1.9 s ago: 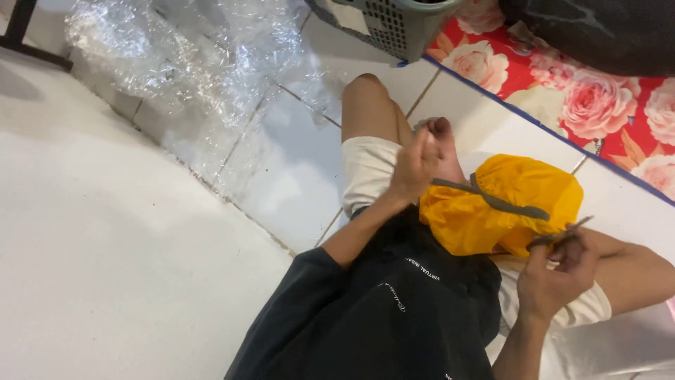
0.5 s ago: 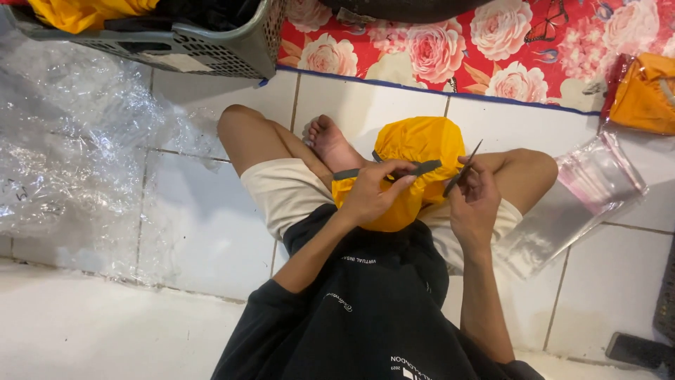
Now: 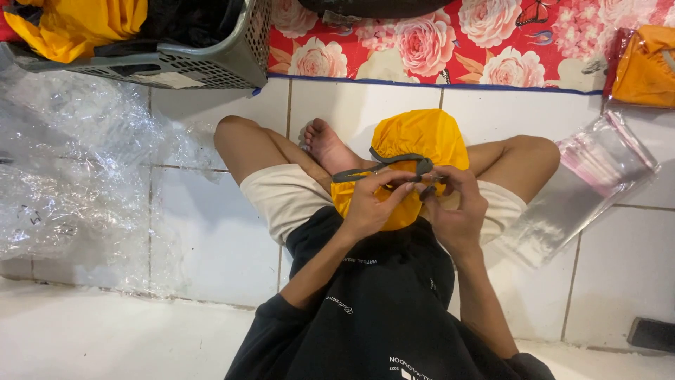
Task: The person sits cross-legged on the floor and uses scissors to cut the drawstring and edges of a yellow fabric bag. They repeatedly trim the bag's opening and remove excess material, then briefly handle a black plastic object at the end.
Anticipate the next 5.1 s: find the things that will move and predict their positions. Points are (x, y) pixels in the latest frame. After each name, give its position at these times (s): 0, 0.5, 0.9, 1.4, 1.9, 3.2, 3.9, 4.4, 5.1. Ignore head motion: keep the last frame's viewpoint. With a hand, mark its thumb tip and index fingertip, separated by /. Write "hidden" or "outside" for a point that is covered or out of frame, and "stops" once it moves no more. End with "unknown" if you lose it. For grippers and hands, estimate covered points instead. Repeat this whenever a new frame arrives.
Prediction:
yellow fabric bag with gray trim: (406, 167) (404, 166) (404, 164) (406, 164) (406, 164) (406, 166) (377, 145) (377, 145) (374, 115)
scissors with dark handles: (435, 186) (446, 176) (459, 176) (416, 190) (416, 191) (410, 195) (431, 180) (410, 189) (422, 205)
left hand: (413, 186)/(417, 175) (413, 189)/(416, 182) (405, 187)/(407, 180) (399, 181)/(401, 174) (397, 178)/(392, 151) (401, 176)/(398, 171) (231, 146)/(230, 148) (200, 153)/(191, 150) (356, 166)/(346, 153)
right hand: (418, 184)/(436, 169) (422, 179)/(433, 165) (439, 179)/(447, 163) (419, 211)/(424, 191) (425, 207)/(424, 193) (420, 202)/(414, 192) (430, 196)/(440, 179) (415, 201)/(418, 182) (404, 204)/(418, 196)

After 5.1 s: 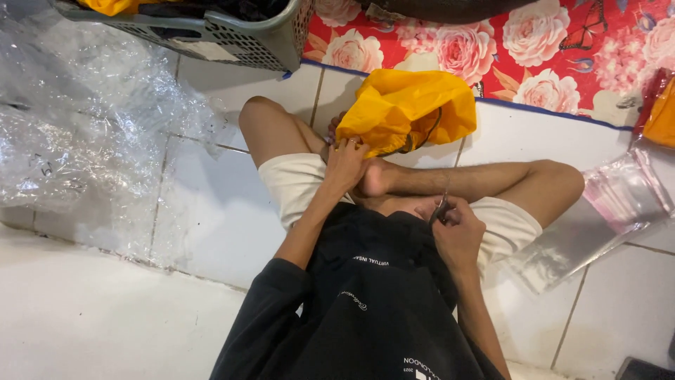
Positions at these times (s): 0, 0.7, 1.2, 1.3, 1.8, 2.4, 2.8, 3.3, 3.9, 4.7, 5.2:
yellow fabric bag with gray trim: (406, 111) (412, 134) (406, 137) (405, 134) (402, 135) (402, 136) (402, 135) (393, 144) (392, 142) (401, 141) (423, 124)
scissors with dark handles: (441, 208) (441, 182) (445, 189) (434, 195) (423, 206) (400, 206) (399, 211) (437, 185) (441, 188) (430, 196) (447, 200)
left hand: (377, 161)/(368, 147) (394, 192)/(392, 195) (393, 212)/(387, 171) (394, 196)/(398, 173) (377, 164)/(380, 168) (384, 181)/(385, 175) (382, 180)/(385, 174) (297, 147)/(302, 156) (189, 130)/(193, 108) (381, 160)/(380, 160) (416, 136)/(417, 151)
right hand: (423, 205)/(437, 199) (404, 179)/(421, 166) (410, 187)/(428, 174) (399, 195)/(414, 180) (441, 204)/(402, 211) (425, 200)/(380, 219) (412, 208)/(385, 225) (403, 179)/(421, 177) (409, 183)/(426, 182) (400, 193)/(418, 182) (416, 192)/(434, 189)

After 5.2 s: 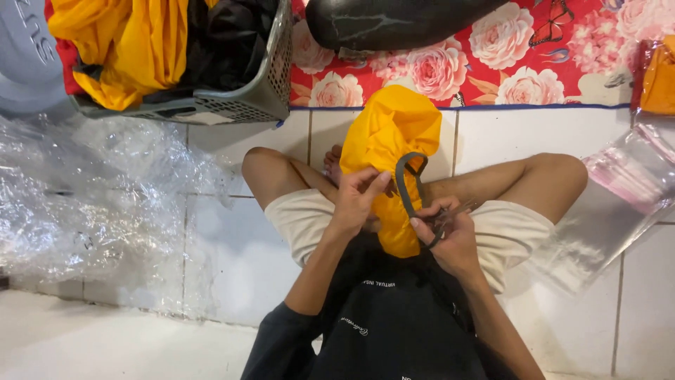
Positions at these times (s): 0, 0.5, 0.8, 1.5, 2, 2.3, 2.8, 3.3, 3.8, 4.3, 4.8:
yellow fabric bag with gray trim: (392, 160) (379, 184) (380, 186) (408, 182) (405, 192) (407, 197) (417, 203) (415, 204) (415, 210) (416, 208) (406, 191)
scissors with dark handles: (443, 223) (466, 215) (477, 222) (507, 200) (504, 200) (511, 202) (560, 202) (564, 201) (556, 204) (544, 201) (465, 248)
left hand: (393, 170)/(398, 183) (381, 179)/(387, 177) (395, 187)/(399, 188) (257, 189)/(236, 180) (442, 217)/(443, 201) (416, 199)/(416, 192) (378, 191)/(379, 180) (393, 226)/(386, 178) (395, 202)/(401, 198) (391, 193)/(396, 188) (397, 180)/(396, 189)
right hand: (411, 220)/(429, 214) (423, 221)/(432, 210) (421, 216)/(440, 207) (451, 203)/(475, 185) (449, 213)/(468, 205) (461, 218)/(476, 210) (503, 220)/(513, 208) (505, 219)/(523, 206) (501, 222)/(515, 209) (493, 215)/(509, 204) (464, 276)/(433, 265)

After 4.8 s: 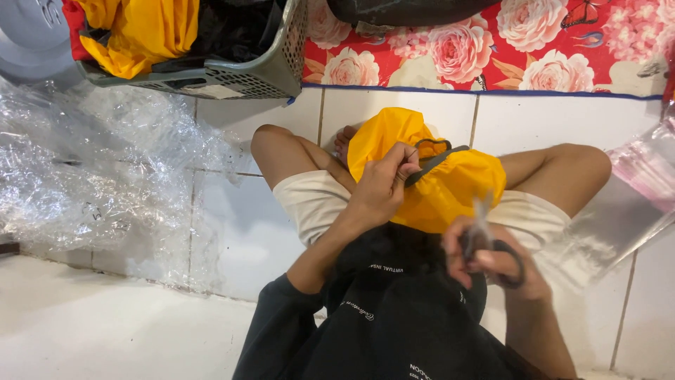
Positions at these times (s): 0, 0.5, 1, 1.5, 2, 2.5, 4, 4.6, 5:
yellow fabric bag with gray trim: (424, 172) (428, 169) (424, 170) (441, 168) (458, 175) (455, 179) (438, 210) (416, 160) (430, 184)
scissors with dark handles: (482, 234) (440, 205) (499, 206) (581, 179) (589, 178) (575, 176) (630, 184) (478, 186) (508, 174)
left hand: (416, 160)/(414, 169) (418, 164)/(420, 175) (418, 164)/(420, 177) (230, 150)/(247, 159) (286, 157)/(291, 136) (472, 187)/(478, 180) (416, 193)/(425, 179) (441, 164)/(446, 163) (418, 151)/(429, 146)
right hand: (479, 263)/(445, 250) (449, 225)/(416, 235) (452, 194)/(473, 172) (523, 178)/(541, 173) (551, 181)/(555, 173) (535, 188)/(537, 178) (567, 187)/(589, 172) (436, 175)/(460, 153) (453, 166)/(474, 160)

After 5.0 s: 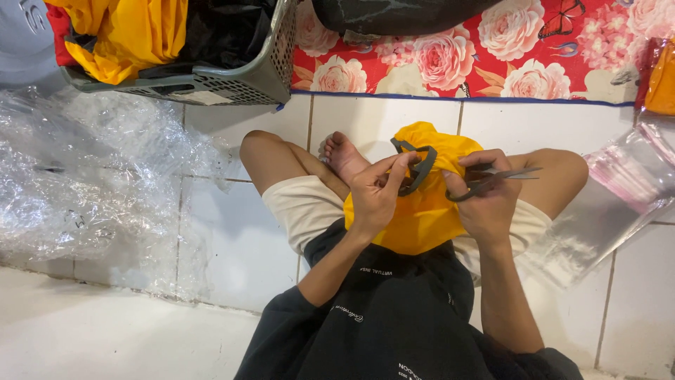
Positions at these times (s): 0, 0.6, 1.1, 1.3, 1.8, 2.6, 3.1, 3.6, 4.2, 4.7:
yellow fabric bag with gray trim: (420, 188) (415, 175) (439, 168) (444, 162) (460, 169) (439, 174) (428, 173) stops
scissors with dark handles: (494, 177) (489, 182) (503, 170) (534, 174) (540, 191) (509, 179) (511, 184) (440, 219) (409, 208) (407, 212)
left hand: (407, 156)/(417, 151) (421, 165)/(421, 161) (398, 148)/(413, 159) (309, 141)/(310, 138) (205, 189)/(204, 154) (335, 179)/(352, 164) (433, 183)/(429, 162) (402, 175)/(403, 176) (394, 176)/(397, 184) (392, 176)/(396, 186)
right hand: (442, 170)/(462, 164) (439, 172)/(459, 166) (454, 161)/(473, 155) (489, 160)/(505, 153) (515, 169)/(516, 167) (467, 169)/(481, 163) (465, 173)/(494, 152) (434, 228)/(415, 228) (409, 212)/(394, 226) (394, 218)/(393, 231)

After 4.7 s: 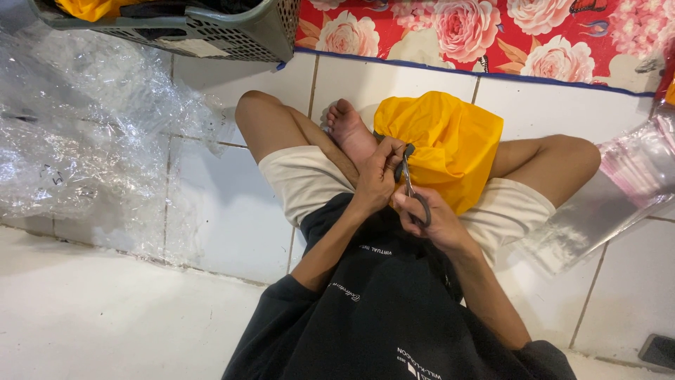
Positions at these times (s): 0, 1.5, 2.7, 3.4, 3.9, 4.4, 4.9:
yellow fabric bag with gray trim: (439, 148) (425, 144) (432, 143) (431, 138) (435, 140) (434, 142) (440, 137)
scissors with dark handles: (410, 190) (454, 182) (456, 186) (454, 188) (454, 182) (453, 194) (431, 194)
left hand: (398, 150)/(400, 161) (213, 139)/(192, 113) (422, 174)/(425, 152) (417, 170)/(427, 165) (424, 176)/(431, 156) (415, 172)/(417, 166) (410, 171)/(404, 155)
right hand: (396, 196)/(393, 208) (427, 170)/(438, 174) (427, 173)/(433, 176) (426, 170)/(433, 170) (428, 170)/(428, 173) (424, 190)/(425, 187) (416, 210)/(407, 214)

